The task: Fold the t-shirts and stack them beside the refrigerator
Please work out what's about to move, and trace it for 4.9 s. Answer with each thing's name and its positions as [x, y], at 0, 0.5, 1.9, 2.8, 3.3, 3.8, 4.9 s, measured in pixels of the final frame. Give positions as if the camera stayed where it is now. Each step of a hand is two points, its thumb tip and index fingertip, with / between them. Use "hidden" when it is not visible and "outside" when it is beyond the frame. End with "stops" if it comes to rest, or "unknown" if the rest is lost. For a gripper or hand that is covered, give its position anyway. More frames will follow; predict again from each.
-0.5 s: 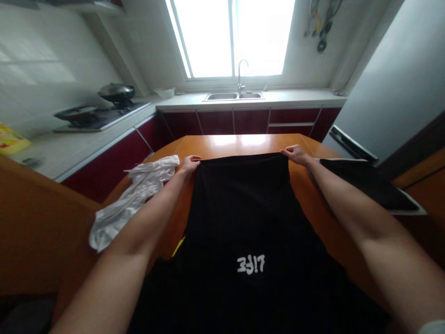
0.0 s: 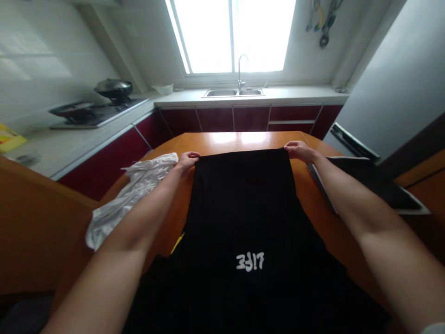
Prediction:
black t-shirt with white LIFE print: [250, 253] [249, 250] [248, 247] [247, 248] [245, 243] [248, 231] [258, 244]
left hand: [203, 158]/[200, 155] [202, 157]/[199, 154] [203, 157]/[204, 152] [216, 166]/[216, 160] [217, 164]/[214, 157] [213, 193]/[218, 179] outside

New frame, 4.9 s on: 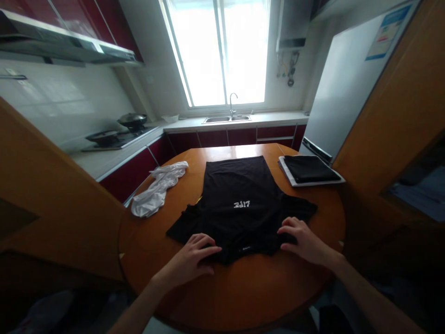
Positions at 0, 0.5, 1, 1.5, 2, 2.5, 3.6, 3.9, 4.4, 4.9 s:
black t-shirt with white LIFE print: [242, 202] [243, 215] [242, 224] [243, 228] [243, 234] [242, 222] [241, 210] stops
left hand: [212, 269]/[220, 252] [206, 263]/[213, 263] [216, 214]/[214, 203] [238, 189]/[236, 181] [227, 173]/[222, 169] [227, 167]/[222, 163] [231, 234]/[235, 216] [232, 247]/[238, 228] [224, 252]/[230, 253] [229, 275]/[233, 267]
right hand: [283, 240]/[279, 233] [287, 250]/[285, 257] [252, 204]/[253, 191] [246, 189]/[249, 181] [256, 170]/[259, 165] [255, 163]/[258, 158] [256, 222]/[254, 208] [256, 236]/[250, 219] [265, 246]/[263, 250] [266, 262]/[258, 256]

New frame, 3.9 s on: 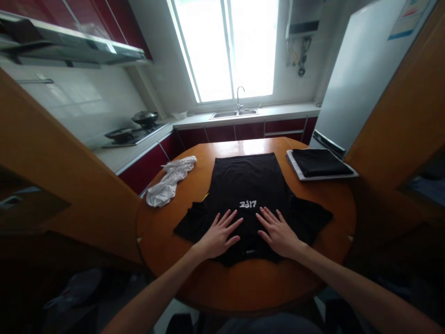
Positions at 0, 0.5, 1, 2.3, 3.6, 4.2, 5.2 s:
left hand: [238, 237]/[244, 220] [230, 241]/[236, 242] [235, 262]/[239, 255] [225, 250]/[232, 237] [230, 258]/[238, 238] [224, 252]/[238, 236] [250, 164]/[251, 159]
right hand: [261, 228]/[256, 211] [270, 237]/[268, 241] [271, 252]/[263, 246] [274, 264]/[260, 243] [276, 241]/[266, 224] [277, 240]/[266, 223] [252, 167]/[251, 161]

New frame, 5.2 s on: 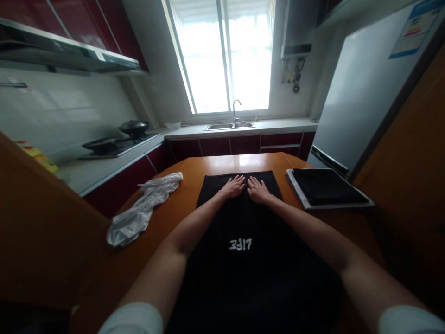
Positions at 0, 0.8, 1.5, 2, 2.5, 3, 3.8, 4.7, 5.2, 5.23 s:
left hand: [245, 186]/[247, 179] [224, 178]/[221, 175] [211, 206]/[211, 200] [213, 232]/[217, 226] [175, 238]/[171, 237] [175, 252]/[171, 246] [167, 257]/[176, 232] [195, 235]/[194, 232] [186, 230]/[188, 226] [183, 229]/[185, 225]
right hand: [248, 190]/[247, 181] [260, 177]/[265, 171] [262, 211]/[259, 200] [257, 235]/[254, 222] [259, 236]/[257, 226] [257, 240]/[255, 230] [257, 240]/[253, 231] [239, 272]/[230, 266] [198, 271]/[189, 268] [195, 267]/[189, 266]

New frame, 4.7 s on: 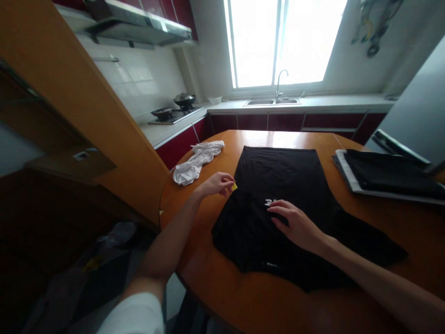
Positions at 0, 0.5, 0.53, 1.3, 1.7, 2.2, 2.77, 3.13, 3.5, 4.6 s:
left hand: [237, 184]/[235, 184] [230, 179]/[231, 178] [228, 178]/[228, 177] [216, 230]/[219, 214] [217, 235]/[228, 231] [218, 235]/[229, 233] [213, 193]/[220, 190] [249, 189]/[249, 188] [251, 186]/[250, 187] [223, 222]/[233, 209]
right hand: [274, 218]/[265, 212] [237, 210]/[231, 207] [236, 207]/[231, 205] [226, 193]/[223, 193] [261, 212]/[251, 222] [251, 195]/[250, 193] [252, 193]/[254, 192] [258, 223]/[264, 224] [262, 213]/[264, 215] [256, 217]/[248, 202]

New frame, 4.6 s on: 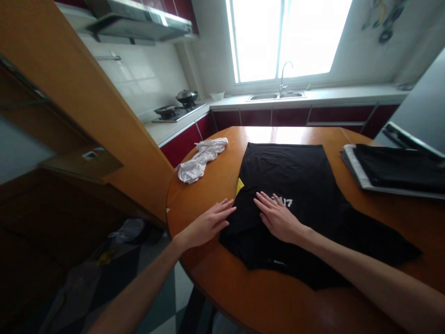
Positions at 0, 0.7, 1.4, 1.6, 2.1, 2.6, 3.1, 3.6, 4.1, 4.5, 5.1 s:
left hand: [229, 220]/[239, 207] [250, 197]/[250, 182] [254, 179]/[258, 172] [253, 178]/[256, 171] [253, 181]/[257, 175] [238, 175]/[236, 176] [247, 188]/[245, 187] [248, 197]/[247, 193] [248, 195]/[245, 192] [267, 193]/[269, 181] [267, 203]/[271, 189]
right hand: [262, 214]/[253, 200] [259, 218]/[252, 202] [259, 216]/[254, 200] [259, 217]/[254, 201] [258, 212]/[254, 199] [257, 214]/[253, 211] [257, 216]/[253, 215] [241, 253]/[229, 229] [231, 279]/[221, 240] [362, 208]/[349, 199] [400, 238]/[404, 240]

